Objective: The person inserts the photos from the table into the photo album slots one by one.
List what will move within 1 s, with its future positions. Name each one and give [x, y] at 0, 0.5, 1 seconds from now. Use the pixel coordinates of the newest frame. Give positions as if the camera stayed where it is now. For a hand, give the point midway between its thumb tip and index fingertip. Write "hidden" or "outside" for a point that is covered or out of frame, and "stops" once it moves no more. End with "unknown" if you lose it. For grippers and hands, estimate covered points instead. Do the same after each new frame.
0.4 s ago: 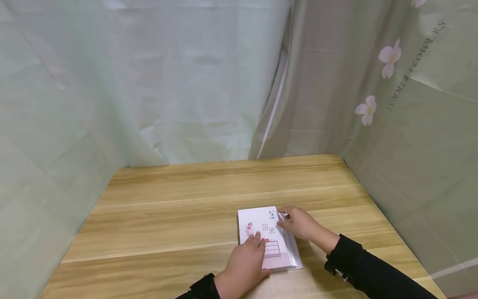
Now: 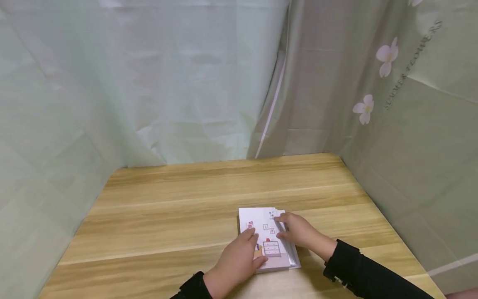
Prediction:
left hand: [252, 248] [234, 236] unknown

